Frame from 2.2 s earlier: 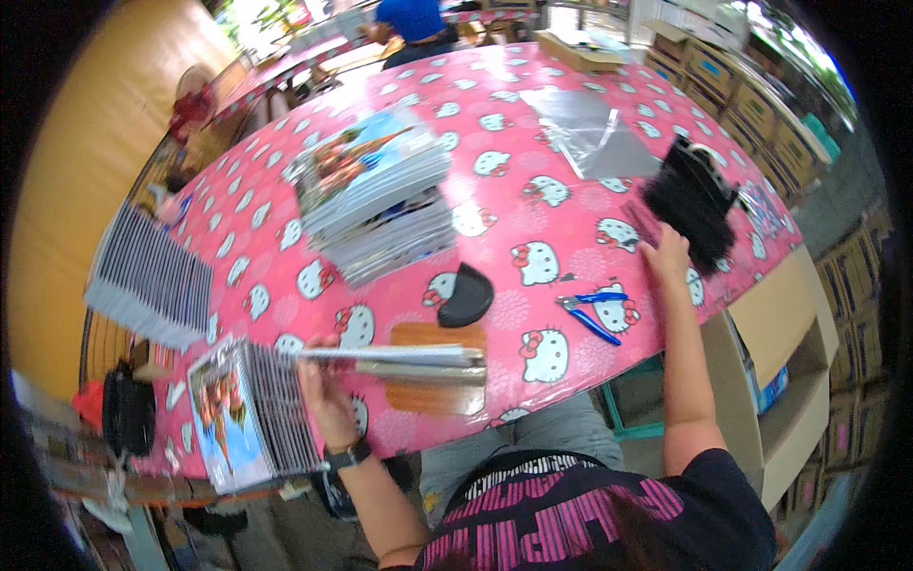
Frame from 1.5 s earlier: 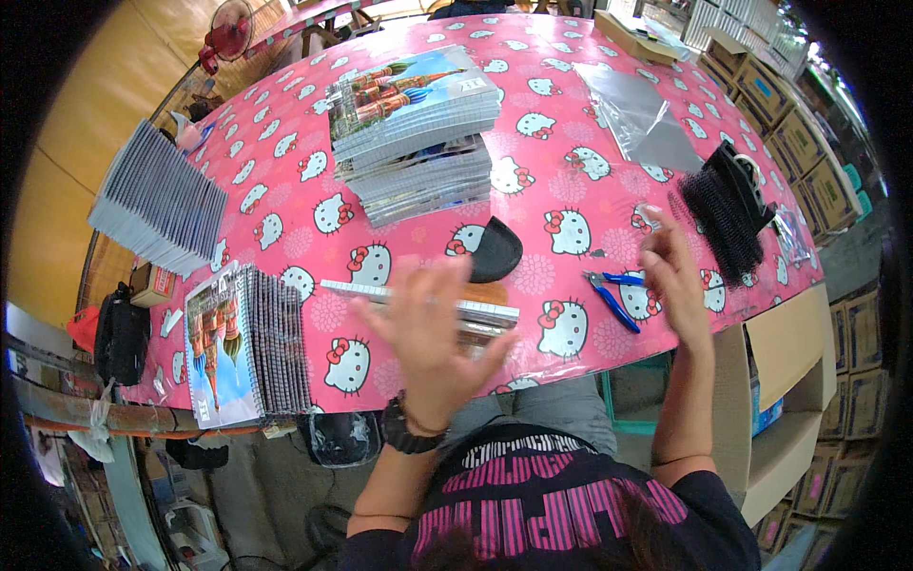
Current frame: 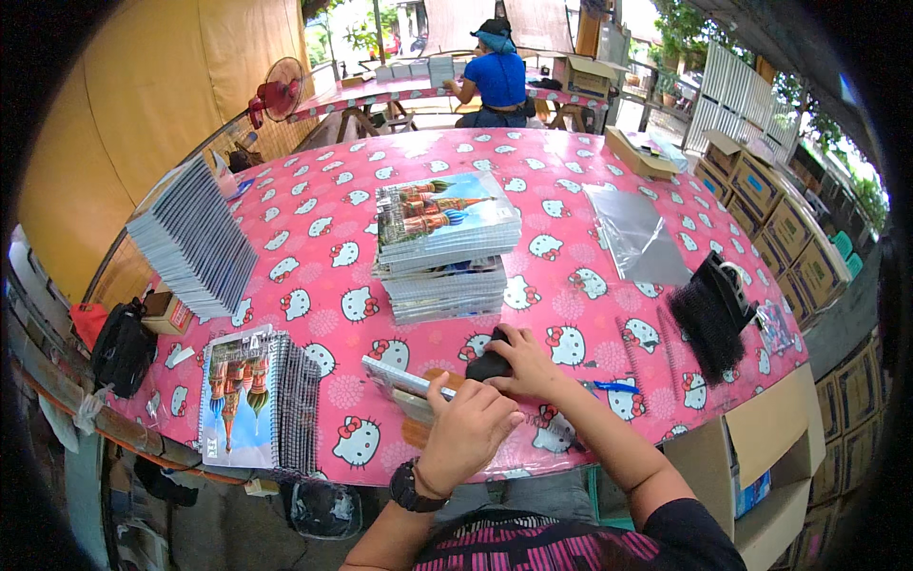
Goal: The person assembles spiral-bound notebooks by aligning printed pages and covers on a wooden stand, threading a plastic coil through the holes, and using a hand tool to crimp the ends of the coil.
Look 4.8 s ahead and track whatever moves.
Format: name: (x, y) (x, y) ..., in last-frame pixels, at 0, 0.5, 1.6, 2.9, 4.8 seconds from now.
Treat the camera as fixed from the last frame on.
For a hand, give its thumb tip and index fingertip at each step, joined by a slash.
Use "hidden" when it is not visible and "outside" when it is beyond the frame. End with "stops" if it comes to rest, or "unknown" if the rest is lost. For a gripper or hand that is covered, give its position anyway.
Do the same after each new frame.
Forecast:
notebook with cathedral cover: (425, 388) (423, 388) (454, 401) (479, 401) (507, 416)
black curved rubber pad: (489, 361) (529, 381) (538, 382) (494, 368) hidden
wooden slotted stand: (422, 414) (422, 414) (448, 421) (455, 428) (431, 417)
black plastic spiral coil: hidden (581, 454) (540, 424) (508, 405) (492, 389)
left hand: (517, 423)/(517, 409) (521, 418)/(516, 408) (504, 428)/(488, 370) (425, 380)/(407, 352) (493, 396)/(471, 382)
right hand: (490, 388)/(488, 349) (553, 382)/(521, 368) (542, 396)/(532, 388) (495, 367)/(490, 363) (504, 396)/(511, 380)

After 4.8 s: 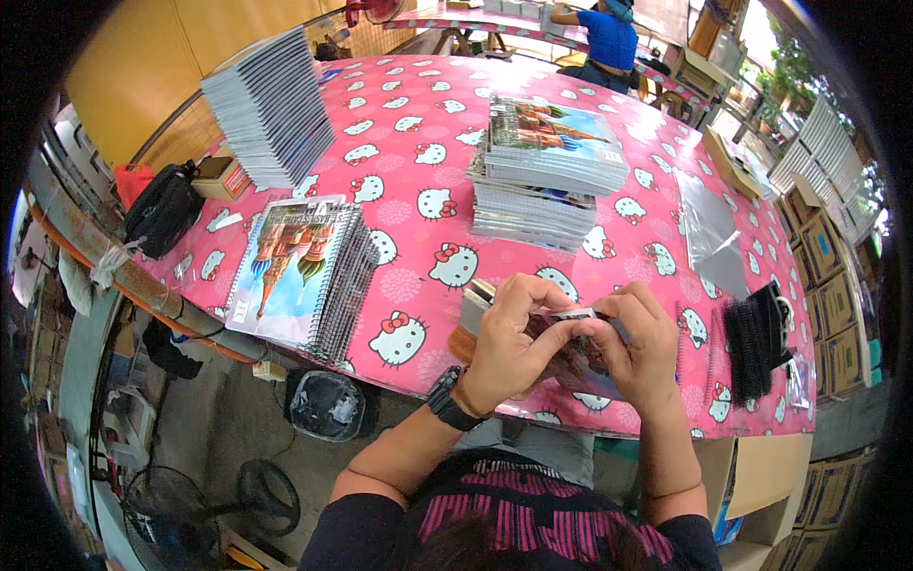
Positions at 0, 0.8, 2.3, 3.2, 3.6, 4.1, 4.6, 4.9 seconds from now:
notebook with cathedral cover: (578, 347) (281, 270) (284, 266) (280, 254) stops
black plastic spiral coil: (573, 314) (227, 260) (243, 258) hidden hidden hidden hidden hidden
left hand: (568, 324)/(553, 301) (238, 310)/(215, 301) (221, 293)/(232, 277) (258, 437)/(250, 434) (210, 423)/(200, 409) (329, 396)/(327, 391) (333, 369)/(325, 367) (423, 347)/(423, 341)
right hand: (585, 323)/(597, 310) (364, 235)/(372, 214) (300, 288)/(306, 242) (696, 466)/(705, 444) (642, 465)/(642, 452) (575, 406)/(572, 396) (624, 378)/(623, 368) (640, 375)/(638, 366)

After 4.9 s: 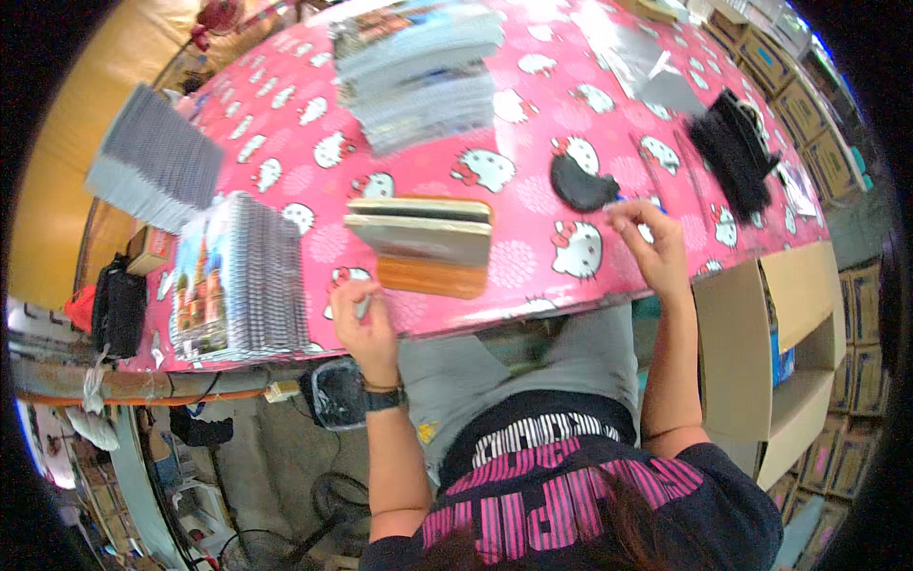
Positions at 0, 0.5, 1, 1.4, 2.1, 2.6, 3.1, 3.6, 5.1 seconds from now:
wooden slotted stand: (425, 246) (425, 246) (425, 246) (417, 250) (380, 306) (388, 311) (395, 291) (374, 300) (426, 240)
left hand: (374, 292)/(370, 287) (355, 280)/(352, 274) (335, 275)/(330, 272) (340, 282)/(317, 273) (301, 324)/(298, 316) (304, 330)/(303, 321) (313, 304)/(302, 303) (296, 309)/(287, 306) (411, 253)/(380, 232)
right hand: (619, 219)/(613, 211) (619, 249)/(614, 237) (501, 378)/(496, 374) (538, 354)/(529, 349) (574, 383)/(570, 382) (585, 384)/(581, 384) (577, 378)/(574, 379) (572, 418)/(568, 418) (540, 169)/(530, 166)

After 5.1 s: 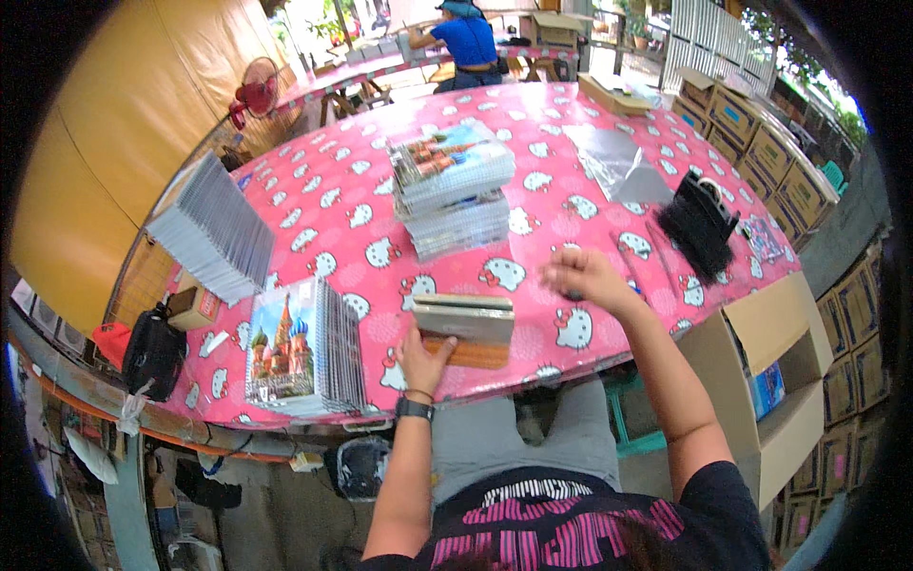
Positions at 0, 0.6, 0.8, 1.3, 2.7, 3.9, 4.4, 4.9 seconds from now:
notebook with cathedral cover: (448, 153) (450, 164) (453, 158) (451, 159) (478, 295) (451, 337) (468, 324) (453, 328)
black plastic spiral coil: (628, 268) (628, 268) (628, 268) (628, 268) (628, 268) (628, 268) (656, 241) (570, 315)
left hand: (449, 339)/(424, 323) (456, 351)/(420, 336) (454, 342)/(428, 331) (447, 348)/(424, 330) (407, 299)/(406, 288) (381, 322)/(393, 320) (457, 325)/(410, 295) (532, 334)/(522, 321)
right hand: (546, 274)/(539, 272) (494, 161)/(508, 170) (499, 154)/(513, 162) (502, 149)/(516, 161) (526, 326)/(525, 300) (568, 266)/(565, 256) (659, 242)/(655, 218) (561, 323)/(548, 312)

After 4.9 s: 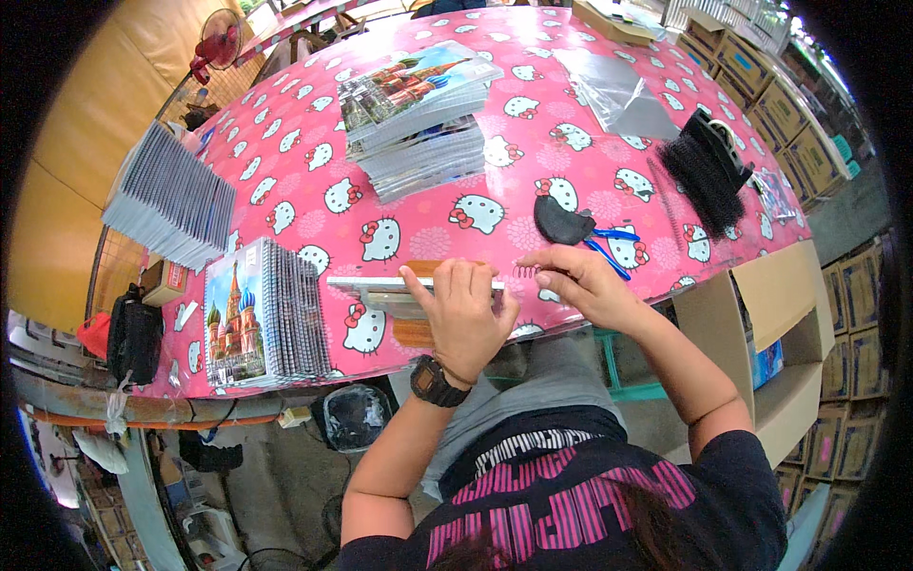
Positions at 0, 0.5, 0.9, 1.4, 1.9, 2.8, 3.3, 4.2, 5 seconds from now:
notebook with cathedral cover: (411, 285) (418, 282) (403, 291) (406, 293) (403, 285) (421, 281) (429, 279) (454, 280) (457, 283)
black curved rubber pad: (561, 221) (561, 221) (556, 219) (535, 201) (521, 233) (494, 249) (469, 253) (443, 257) (438, 246)
black plastic spiral coil: (549, 274) (532, 283) (536, 318) (542, 314) (538, 300) (557, 288) (515, 275) (503, 282) (478, 274)
left hand: (506, 290)/(492, 275) (508, 296)/(496, 268) (502, 314)/(499, 290) (505, 307)/(498, 289) (494, 300)/(489, 283) (469, 300)/(435, 268) (415, 289)/(342, 274) (401, 282)/(365, 258) (398, 284)/(366, 260)
right hand: (539, 280)/(523, 265) (527, 296)/(512, 273) (555, 240)/(563, 214) (549, 225)/(548, 205) (518, 261)/(524, 217) (508, 270)/(496, 258) (481, 260)/(474, 255) (478, 248)/(451, 248) (443, 266)/(438, 240)

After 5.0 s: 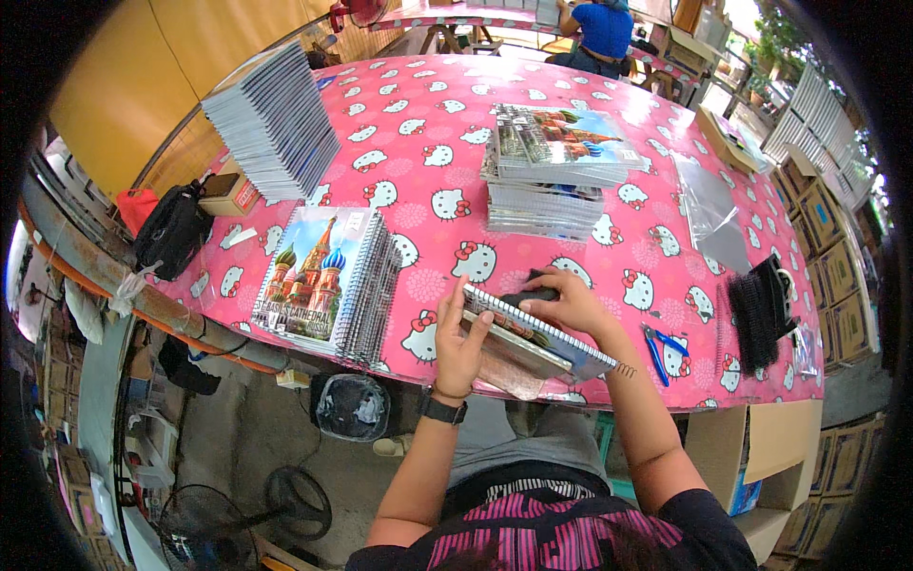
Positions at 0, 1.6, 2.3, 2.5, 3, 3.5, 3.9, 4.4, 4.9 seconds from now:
notebook with cathedral cover: (536, 333) (550, 352) (321, 264) stops
notebook with cathedral cover: (565, 138) (565, 138) (565, 138) (565, 138) (571, 132) (540, 279) (496, 319) (490, 322) (520, 323)
black curved rubber pad: (532, 293) (551, 293) stops
wooden slotted stand: (509, 357) (488, 352) (505, 351) (520, 346) (530, 350) stops
black plastic spiral coil: (552, 331) (543, 321) (352, 270) (349, 279) stops
black plastic spiral coil: (718, 328) (718, 328) (718, 328) (718, 328) (718, 328) (718, 328) (718, 328) (724, 314) (676, 315)
left hand: (489, 312)/(465, 277) (556, 336)/(541, 309) (286, 256)/(275, 244) (280, 263)/(275, 245) (276, 265)/(258, 236) (480, 294)/(471, 258) (452, 315)/(443, 288) (436, 284)/(439, 281) (581, 356)/(567, 296)
right hand: (528, 312)/(528, 286) (565, 336)/(568, 321) (537, 363)/(529, 309) (555, 332)/(551, 285) (633, 142)/(645, 148) (607, 329)/(609, 313) (595, 337)/(599, 307) (705, 305)/(718, 295) (663, 315)/(666, 294)

